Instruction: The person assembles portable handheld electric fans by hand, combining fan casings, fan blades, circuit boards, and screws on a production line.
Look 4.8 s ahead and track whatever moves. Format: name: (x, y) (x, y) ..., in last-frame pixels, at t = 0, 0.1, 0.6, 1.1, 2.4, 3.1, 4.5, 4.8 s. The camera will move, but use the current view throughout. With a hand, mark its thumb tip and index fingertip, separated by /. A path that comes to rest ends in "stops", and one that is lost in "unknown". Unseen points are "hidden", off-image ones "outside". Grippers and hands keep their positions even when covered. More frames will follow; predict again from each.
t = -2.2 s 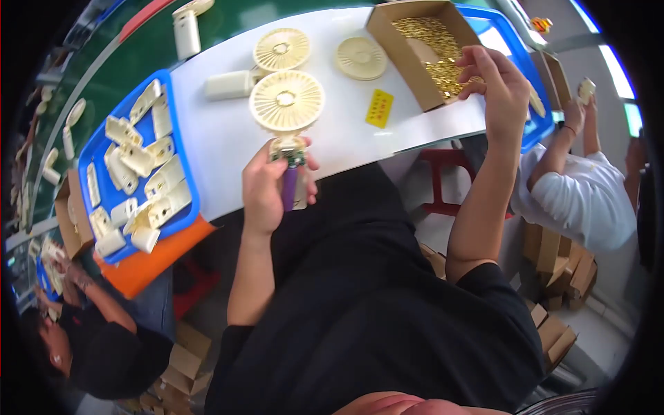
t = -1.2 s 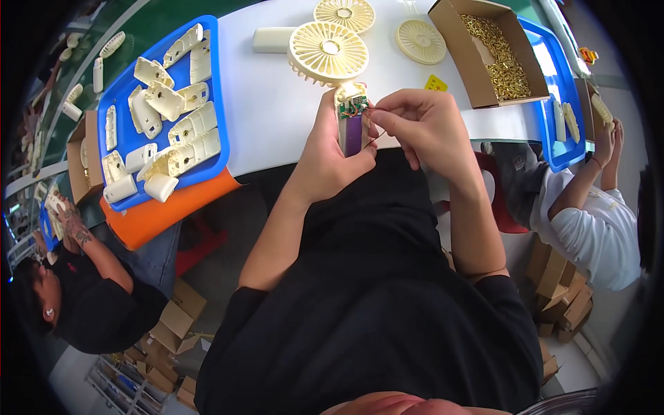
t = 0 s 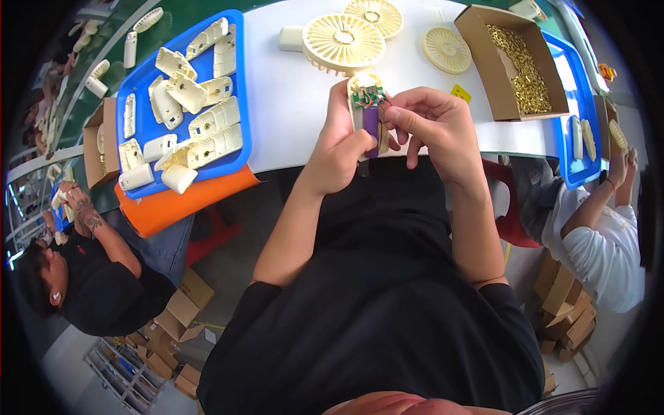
cream handheld fan: (360, 78) (359, 78) (347, 67) (356, 65) (332, 39) (314, 48) (325, 54) (343, 64)
left hand: (370, 134)/(365, 84) (369, 137)/(368, 84) (369, 112)/(361, 73) (376, 113)/(364, 72) (370, 77)/(356, 48) (350, 77)/(337, 53) (346, 81)/(345, 53) (364, 94)/(363, 67)
right hand: (393, 108)/(386, 107) (389, 107)/(382, 109) (377, 120)/(375, 111) (385, 115)/(383, 99) (400, 91)/(400, 71) (369, 91)/(374, 77) (523, 71)/(520, 64) (493, 67)/(489, 61)

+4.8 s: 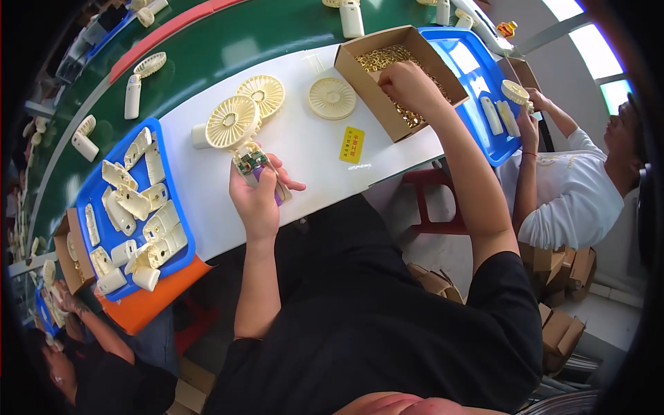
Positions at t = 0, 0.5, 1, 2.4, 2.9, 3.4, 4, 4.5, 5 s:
cream handheld fan: (244, 147) (258, 140) (262, 141) (264, 147) (267, 146) (294, 145) (283, 167) (296, 182) (299, 188)
small gold cap: hidden (344, 62) (280, 143) (284, 149) (285, 149) (310, 151) (298, 171) (309, 192) (310, 195)
left hand: (268, 168)/(261, 143) (285, 162)/(277, 147) (290, 162)/(277, 147) (292, 166)/(281, 152) (291, 170)/(281, 156) (310, 176)/(306, 159) (297, 198)/(295, 184) (303, 218)/(303, 207) (303, 220)/(303, 199)
right hand: (385, 88)/(380, 84) (353, 68)/(346, 65) (286, 144)/(280, 140) (290, 150)/(287, 139) (392, 84)/(391, 80) (360, 54)/(354, 50) (269, 164)/(268, 155) (274, 175)/(278, 167) (282, 170)/(285, 164)

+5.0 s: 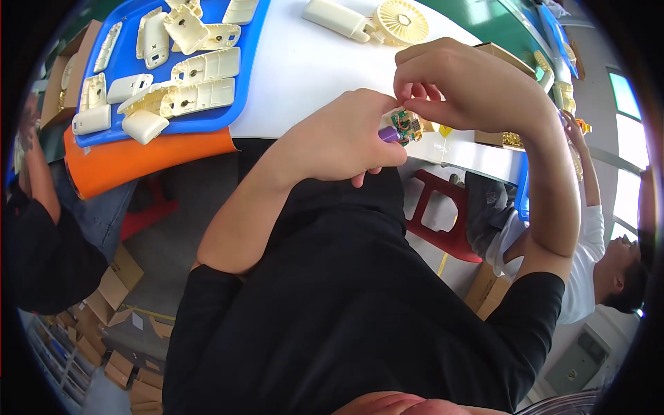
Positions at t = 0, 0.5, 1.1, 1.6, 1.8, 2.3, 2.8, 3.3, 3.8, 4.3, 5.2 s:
cream handheld fan: (411, 122) (405, 121) (368, 82) (341, 59) (330, 37) (313, 24) (318, 20) (340, 29) (352, 27) (335, 12) (386, 66)
cream plastic handle cover: (187, 29) (187, 29) (187, 29) outside (400, 19) (388, 101) (433, 81) (395, 69) (380, 55) (355, 53) (376, 109)
left hand: (403, 154)/(399, 134) (397, 157)/(395, 137) (368, 124)/(367, 113) (354, 103)/(357, 83) (355, 76)/(357, 56) (341, 49)/(340, 29) (352, 44)/(351, 27) (374, 54)/(368, 39) (371, 54)/(364, 31) (342, 28)/(358, 16) (328, 40)/(383, 93)
right hand: (411, 95)/(416, 93) (405, 102)/(408, 96) (228, 2)/outside outside (398, 14)/(386, 3) (385, 112)/(400, 78) (427, 88)/(420, 67) (373, 84)/(395, 57) (363, 80)/(392, 52) (383, 83)/(405, 64) (417, 61)/(374, 66)

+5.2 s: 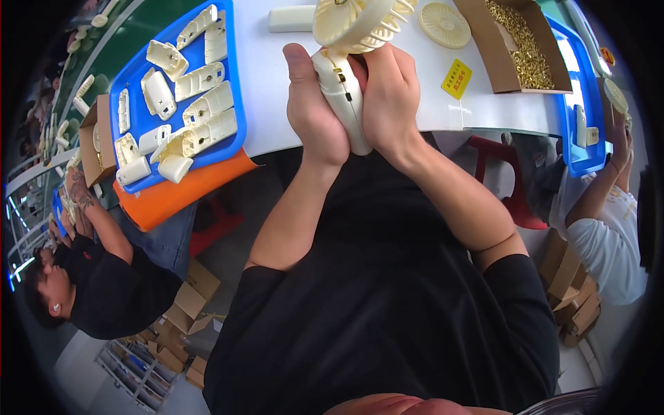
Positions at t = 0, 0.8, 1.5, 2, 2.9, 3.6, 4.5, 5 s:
cream handheld fan: (340, 54) (388, 13) (370, 73) (355, 10) hidden hidden hidden hidden
cream plastic handle cover: (340, 102) (402, 67) (394, 94) (372, 62) outside hidden hidden hidden
left hand: (272, 58)/(352, 80) (406, 85)/(392, 56) (371, 56)/(396, 69) (353, 54)/(379, 42) (336, 11)/(392, 11) outside (446, 38)/(453, 32) (417, 74)/(421, 70)
right hand: (367, 35)/(333, 58) (434, 26)/(377, 34) (432, 41)/(378, 61) (416, 31)/(384, 39) (367, 80)/(377, 71) unknown

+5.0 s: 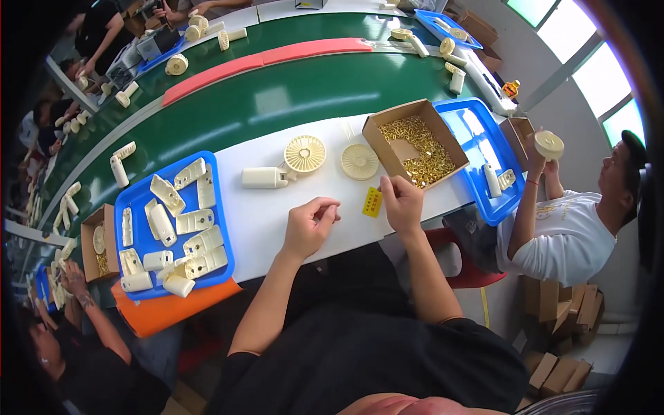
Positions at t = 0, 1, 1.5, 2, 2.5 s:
cream handheld fan: (286, 168) (286, 168) (278, 171) (290, 192) (293, 204)
left hand: (341, 209)/(344, 205) (182, 231)/(183, 223) (259, 185)/(258, 163) (275, 188)/(287, 192) (287, 209)/(313, 213)
right hand: (374, 185)/(377, 191) (365, 192)/(367, 193) (357, 201)/(356, 193) (320, 180)/(313, 158) (309, 176)/(285, 150)

